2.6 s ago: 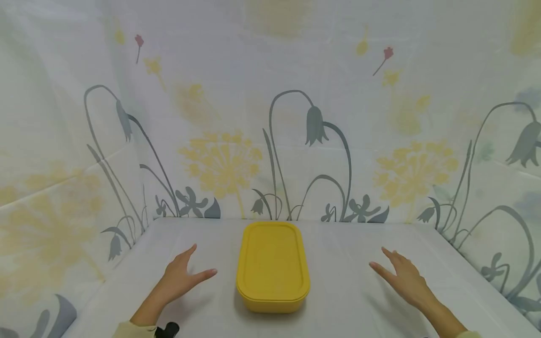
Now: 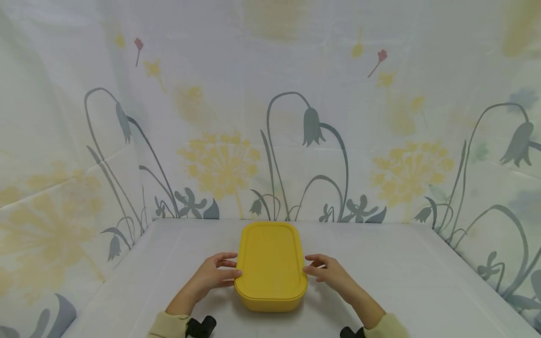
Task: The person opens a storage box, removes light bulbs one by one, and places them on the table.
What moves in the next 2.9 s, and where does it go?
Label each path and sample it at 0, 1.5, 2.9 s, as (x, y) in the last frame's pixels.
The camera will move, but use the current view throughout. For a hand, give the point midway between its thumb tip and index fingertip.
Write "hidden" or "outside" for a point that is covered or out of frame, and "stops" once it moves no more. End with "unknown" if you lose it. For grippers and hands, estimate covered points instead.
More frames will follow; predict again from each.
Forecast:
yellow plastic lid: (271, 259) (269, 251) (236, 241)
left hand: (243, 263) (240, 255) (207, 244)
right hand: (306, 262) (303, 256) (274, 247)

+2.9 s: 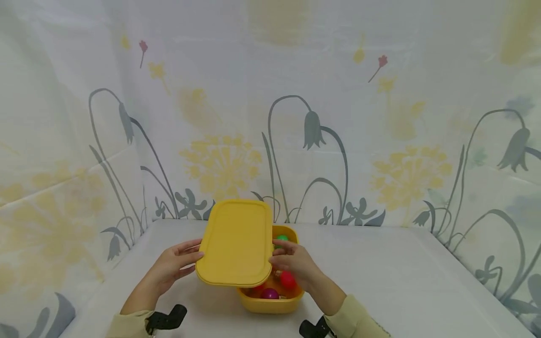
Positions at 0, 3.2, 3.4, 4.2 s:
yellow plastic lid: (237, 242) (180, 278) stops
right hand: (274, 248) (201, 285) (200, 277) (220, 251)

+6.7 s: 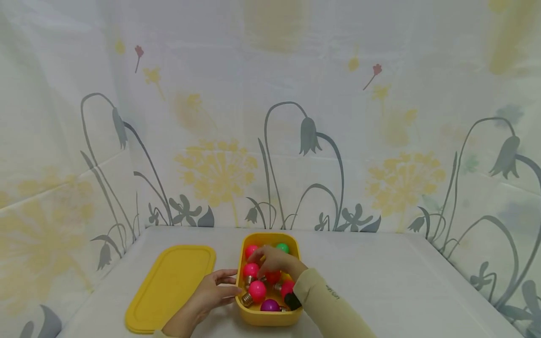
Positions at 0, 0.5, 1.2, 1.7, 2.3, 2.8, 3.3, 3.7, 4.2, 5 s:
pink light bulb: (250, 271) (250, 274) (255, 257) (269, 248) (287, 241) (301, 243) (315, 245) (323, 250) (327, 259) (327, 264)
right hand: (255, 269) (255, 271) (260, 256) (273, 248) (289, 241) (302, 243) (317, 244) (326, 250) (331, 259) (333, 257)

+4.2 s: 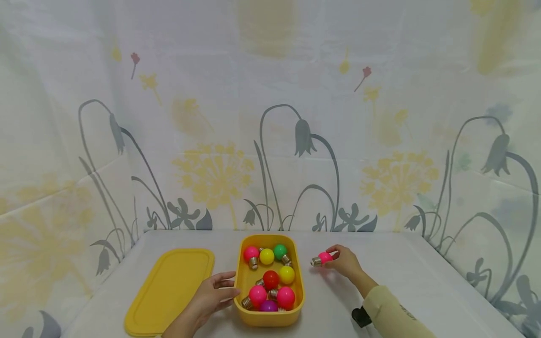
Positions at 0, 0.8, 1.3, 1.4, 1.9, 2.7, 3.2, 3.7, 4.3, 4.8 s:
pink light bulb: (323, 258) (322, 263) (327, 270) stops
right hand: (328, 259) (330, 256) (327, 248) (325, 246) (314, 240) (282, 234) (267, 236) (264, 249) (264, 262) (261, 253)

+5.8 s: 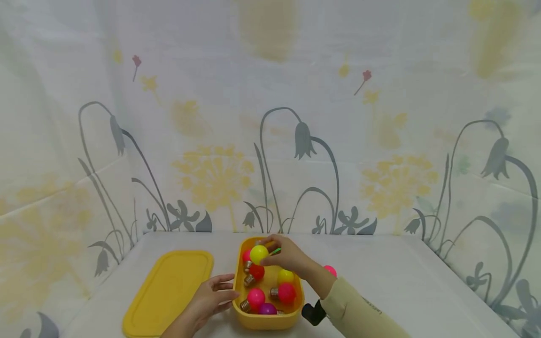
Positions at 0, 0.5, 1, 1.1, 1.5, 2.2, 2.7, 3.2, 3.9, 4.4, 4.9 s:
yellow light bulb: (260, 254) (273, 260) (287, 266) (290, 267) (305, 274) (321, 277) (335, 275) (342, 276) (343, 282) (341, 281) (337, 279)
right hand: (262, 253) (275, 259) (289, 264) (292, 265) (307, 272) (324, 277) (337, 274) (345, 275) (345, 281) (349, 278) (353, 269)

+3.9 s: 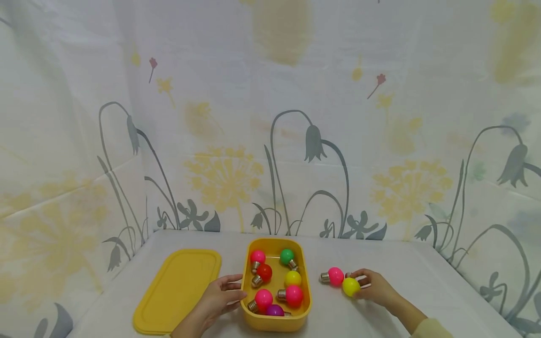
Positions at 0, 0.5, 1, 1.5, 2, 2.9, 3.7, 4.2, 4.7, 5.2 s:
right hand: (353, 285) (357, 283) (362, 273) (352, 263) (337, 257) (308, 244) (279, 241) (269, 252) (267, 266) (264, 272)

